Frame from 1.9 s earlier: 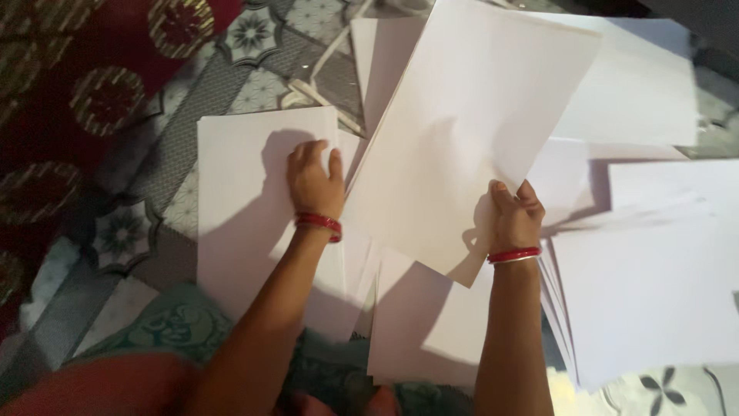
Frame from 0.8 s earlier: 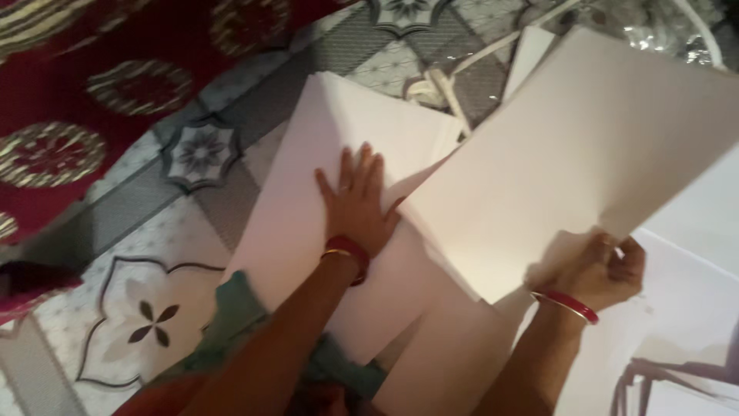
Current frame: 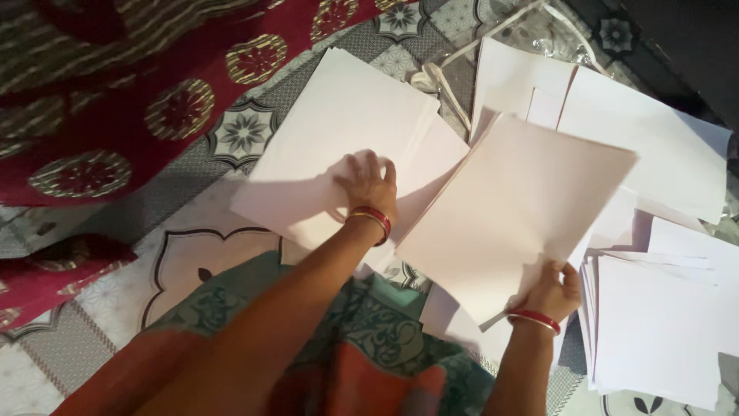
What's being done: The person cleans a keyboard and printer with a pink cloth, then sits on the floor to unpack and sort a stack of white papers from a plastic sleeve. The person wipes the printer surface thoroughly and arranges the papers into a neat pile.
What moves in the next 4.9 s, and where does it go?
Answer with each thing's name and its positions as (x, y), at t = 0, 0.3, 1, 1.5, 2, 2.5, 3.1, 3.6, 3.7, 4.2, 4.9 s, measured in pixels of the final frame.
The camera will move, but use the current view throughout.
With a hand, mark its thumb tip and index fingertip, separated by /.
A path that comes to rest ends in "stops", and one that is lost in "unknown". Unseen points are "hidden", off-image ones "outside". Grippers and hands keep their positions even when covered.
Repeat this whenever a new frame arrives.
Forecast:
thick stack of white paper: (335, 148) (320, 141) (309, 132) stops
sheaf of white paper: (517, 214) (510, 227) (440, 224) (437, 234) (432, 237) (437, 244) (453, 238) (439, 241) (441, 240) (448, 249) (475, 264)
white paper sheet: hidden hidden hidden hidden hidden (438, 266) (352, 275) (361, 293) stops
left hand: (389, 201)/(387, 161) (371, 183)/(369, 153) (369, 207)/(369, 192) (379, 210)/(371, 210) (372, 216)/(366, 218) (374, 219)/(366, 216) (304, 200)/(297, 197) (367, 246)/(377, 205) (366, 244)/(377, 204) (378, 249)/(387, 197) (409, 203)/(412, 162)
right hand: (556, 263)/(553, 260) (548, 276)/(546, 272) (491, 273)/(499, 266) (465, 274)/(482, 263) (468, 269)/(485, 258) (475, 273)/(474, 273) (427, 297)/(425, 300) (445, 273)/(493, 259) (447, 276)/(486, 269) (475, 301)/(493, 300) (480, 251)/(465, 236)

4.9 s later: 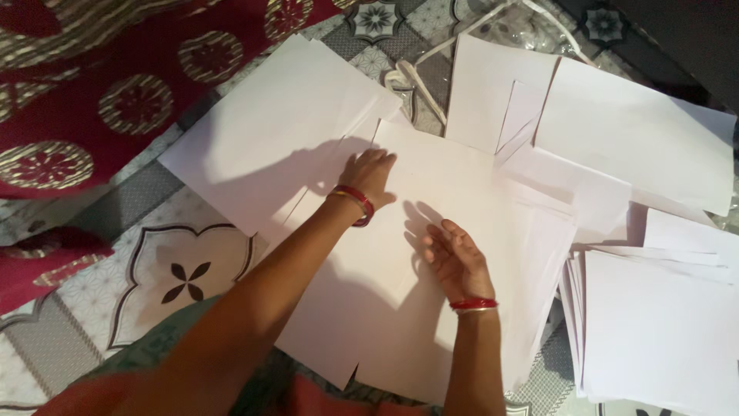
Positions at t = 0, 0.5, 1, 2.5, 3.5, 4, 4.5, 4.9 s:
sheaf of white paper: (494, 95) (493, 91) (510, 67) (444, 128) (441, 135) (431, 134) (432, 119) (495, 81)
left hand: (391, 197)/(392, 158) (459, 130)/(444, 122) (489, 92)/(483, 102) (381, 156)/(382, 155) (384, 161)/(378, 156) (378, 170)/(374, 157) (367, 157)/(368, 156) (369, 172)/(363, 169)
right hand: (456, 238)/(443, 225) (464, 235)/(445, 215) (464, 230)/(445, 211) (473, 208)/(471, 206) (479, 211)/(485, 204) (469, 209)/(475, 206) (470, 202)/(474, 189) (515, 182)/(529, 171)

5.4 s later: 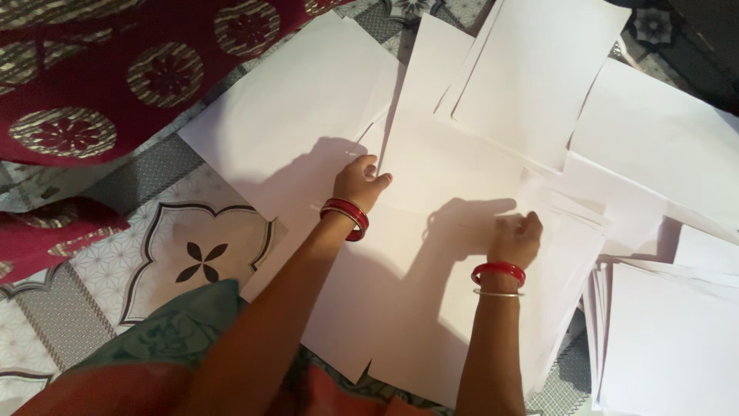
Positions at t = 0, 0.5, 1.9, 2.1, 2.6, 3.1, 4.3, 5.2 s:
left hand: (389, 178)/(372, 158) (401, 192)/(390, 163) (418, 249)/(425, 204) (414, 260)/(421, 216) (502, 209)/(523, 155) (565, 126)/outside outside outside
right hand: (505, 220)/(528, 214) (483, 220)/(493, 206) (559, 306)/(599, 312) (550, 283)/(594, 281) (574, 187)/(615, 169) (617, 46)/(679, 1) outside outside

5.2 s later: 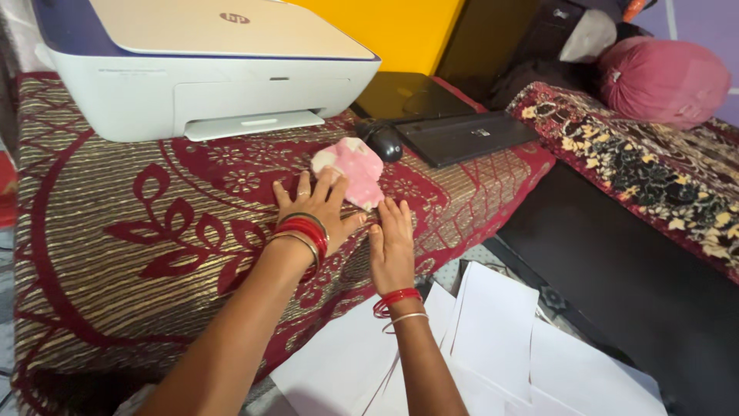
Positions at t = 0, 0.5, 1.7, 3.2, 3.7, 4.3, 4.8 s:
left hand: (362, 216)/(340, 174) (355, 218)/(337, 180) (349, 222)/(327, 182) (328, 207)/(327, 165) (326, 196)/(325, 156) (327, 197)/(324, 166) (329, 196)/(324, 164)
right hand: (374, 226)/(381, 202) (371, 230)/(381, 205) (354, 271)/(381, 214) (334, 183)/(346, 152) (330, 186)/(337, 164) (334, 185)/(334, 176) (337, 186)/(336, 176)

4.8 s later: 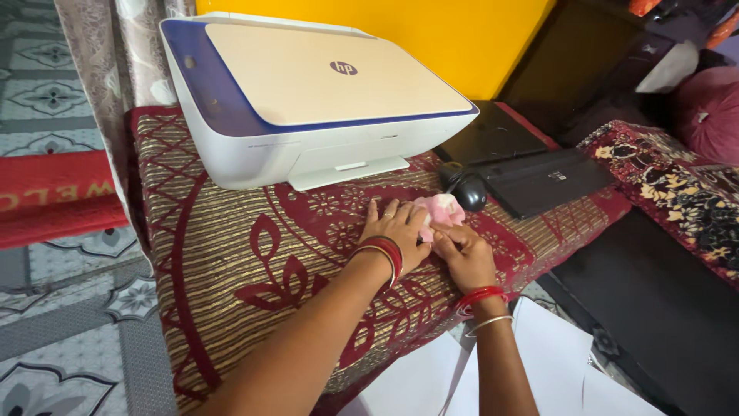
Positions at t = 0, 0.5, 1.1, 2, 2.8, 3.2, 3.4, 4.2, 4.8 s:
pink cloth: (439, 214) (440, 214) (440, 218) (437, 217) (427, 94) (279, 90) (411, 76) (416, 67) (262, 26)
left hand: (428, 245)/(422, 210) (421, 245)/(417, 205) (414, 249)/(412, 210) (416, 246)/(418, 208) (262, 105)/(220, 64) (246, 125)/(209, 91) (253, 124)/(211, 93) (259, 130)/(215, 90) (256, 130)/(216, 89)
right hand: (439, 237)/(436, 225) (433, 235)/(433, 228) (437, 241)/(435, 232) (423, 241)/(440, 214) (405, 106)/(410, 105) (299, 138)/(287, 120) (394, 96)/(386, 88) (394, 84)/(390, 79) (281, 64)/(261, 53)

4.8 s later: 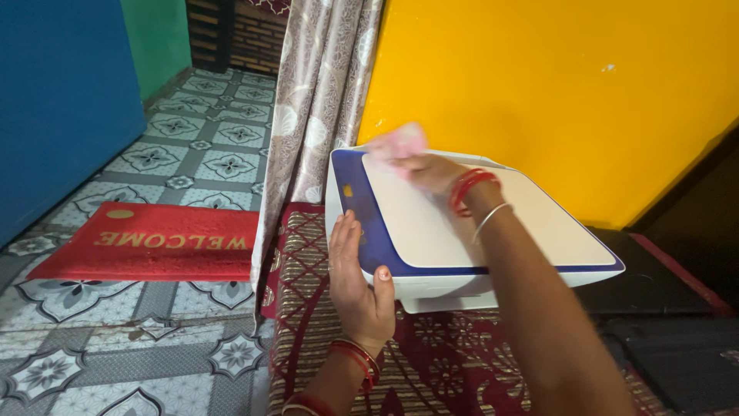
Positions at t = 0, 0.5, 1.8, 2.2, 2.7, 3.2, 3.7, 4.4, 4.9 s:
pink cloth: (396, 146) (513, 155) (461, 228) (581, 239) (425, 209) (350, 152) (352, 205) (521, 198) (446, 173)
left hand: (382, 264)/(355, 222) (381, 258)/(352, 216) (367, 260)/(341, 223) (375, 261)/(351, 223) (361, 268)/(322, 220) (363, 273)/(325, 227) (355, 277)/(318, 230) (322, 249)/(322, 221) (395, 266)/(383, 227)
right hand: (407, 178)/(390, 167) (489, 183)/(482, 172) (472, 273)/(461, 249) (538, 254)/(548, 238) (415, 243)/(401, 221) (339, 179)/(341, 180) (365, 254)/(338, 231) (484, 213)/(468, 192) (494, 210)/(474, 196)

